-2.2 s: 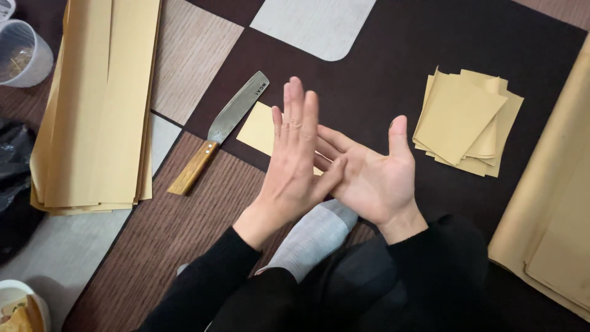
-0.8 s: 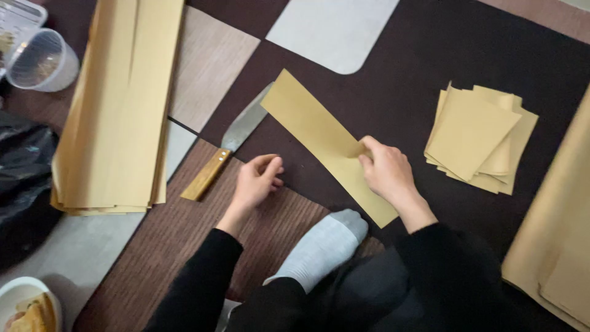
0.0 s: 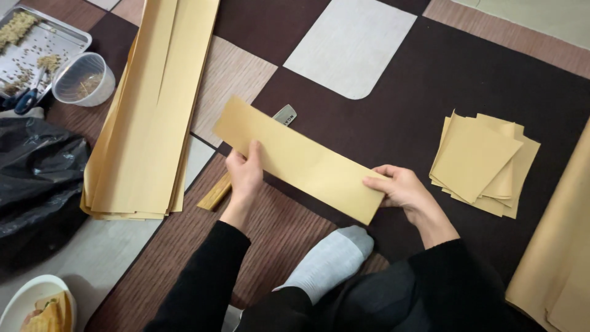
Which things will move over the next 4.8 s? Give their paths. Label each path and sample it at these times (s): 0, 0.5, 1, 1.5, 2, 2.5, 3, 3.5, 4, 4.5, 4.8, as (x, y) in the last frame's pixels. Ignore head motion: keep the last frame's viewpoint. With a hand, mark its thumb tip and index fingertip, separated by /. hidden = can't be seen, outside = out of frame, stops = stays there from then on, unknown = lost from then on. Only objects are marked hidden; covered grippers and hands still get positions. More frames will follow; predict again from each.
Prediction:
yellow paper strip: (300, 160) (321, 171) (325, 176) stops
left hand: (257, 144)/(256, 141) (303, 167)/(301, 137) (325, 200)/(336, 166) (343, 211)/(334, 173) (304, 188)/(301, 160) stops

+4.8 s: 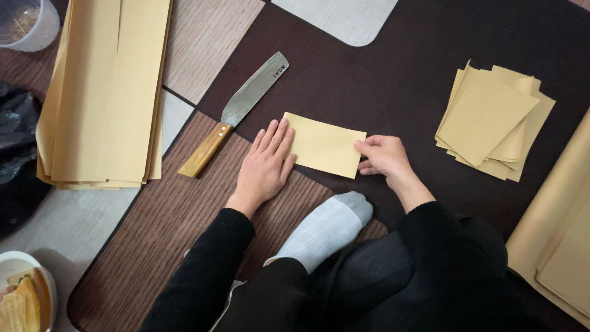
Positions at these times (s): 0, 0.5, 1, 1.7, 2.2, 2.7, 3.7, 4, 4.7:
yellow paper strip: (321, 146) (324, 146) (343, 155) (349, 157) (350, 157) (351, 157) (352, 158) (350, 157) (346, 156)
left hand: (295, 156)/(293, 127) (298, 157)/(295, 128) (318, 165)/(315, 137) (319, 169)/(316, 141) (314, 181)/(312, 153) (314, 181)/(312, 153) (314, 182)/(314, 151) (313, 182)/(313, 151) (237, 143)/(227, 111)
right hand: (359, 143)/(361, 149) (362, 145)/(365, 149) (386, 156)/(389, 158) (321, 150)/(319, 138) (316, 155)/(312, 138) (317, 147)/(311, 136) (321, 141)/(315, 128) (321, 141)/(316, 125) (321, 146)/(311, 132)

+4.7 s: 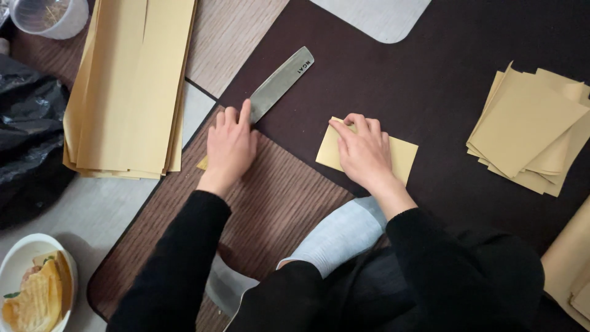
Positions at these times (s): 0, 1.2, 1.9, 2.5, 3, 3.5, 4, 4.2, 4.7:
knife with wooden handle: (257, 107) (240, 149) (262, 176) (257, 208) (246, 219) (258, 176) (269, 169) (270, 172) (255, 159)
left hand: (256, 134)/(246, 101) (236, 161)/(235, 146) (258, 171)/(257, 159) (235, 208)/(250, 178) (225, 219)/(249, 191) (244, 182)/(255, 152) (260, 175)/(269, 155) (265, 174)/(270, 156) (239, 167)/(250, 145)

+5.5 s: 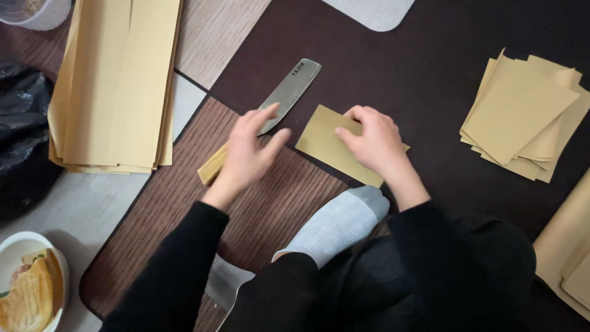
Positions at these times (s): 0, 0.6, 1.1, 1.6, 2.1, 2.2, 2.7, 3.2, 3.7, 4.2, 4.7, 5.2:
yellow paper strip: (348, 146) (334, 153) (340, 145) (362, 112) (326, 96) (315, 86) (315, 89) (312, 100) (312, 127) (337, 120) (346, 129) (341, 141)
left hand: (287, 136)/(277, 103) (314, 103)/(313, 115) (290, 110)/(291, 110) (259, 137)/(238, 119) (306, 107)/(309, 113) (290, 104)/(301, 108) (297, 102)/(301, 105) (299, 107)/(302, 114) (290, 135)/(299, 135) (323, 124)/(325, 133) (339, 137)/(336, 149) (318, 128)/(316, 148)
right hand: (339, 134)/(344, 126) (333, 151)/(339, 152) (355, 162)/(359, 160) (379, 120)/(372, 123) (473, 103)/(367, 75) (493, 105)/(375, 70) (413, 88)/(409, 91) (421, 74)/(392, 85) outside (451, 85)/(424, 106) (360, 147)/(361, 149) (352, 156)/(355, 158)

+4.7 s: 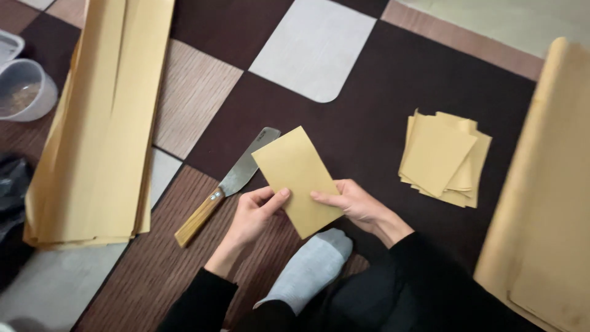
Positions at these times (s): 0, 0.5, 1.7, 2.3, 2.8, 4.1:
yellow paper strip: (299, 182) (296, 193) (348, 164) (346, 167) stops
knife with wooden handle: (230, 184) (230, 184) (224, 181) (222, 194) stops
left hand: (292, 189)/(292, 199) (274, 183)/(274, 200) (219, 211)/(204, 191) (210, 219)/(199, 203) stops
right hand: (312, 196)/(315, 197) (308, 205)/(311, 206) (355, 174)/(351, 177) (352, 176)/(354, 180) stops

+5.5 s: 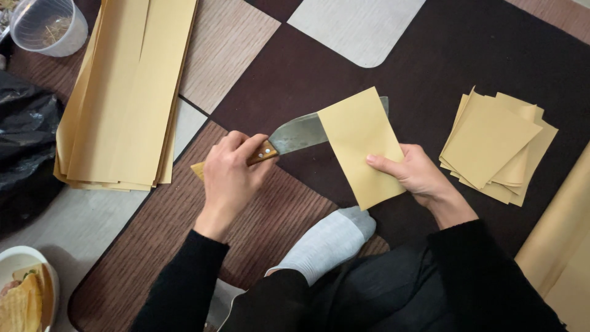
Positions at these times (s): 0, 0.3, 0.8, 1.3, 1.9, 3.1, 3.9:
knife with wooden handle: (293, 136) (264, 139) (301, 137) (276, 139) (275, 138) (297, 140) (283, 140)
left hand: (270, 161)/(263, 140) (244, 162)/(238, 142) (276, 161)/(272, 140) (254, 161)/(249, 141) (254, 161)/(249, 138) (271, 162)/(269, 140) (260, 160)/(256, 139)

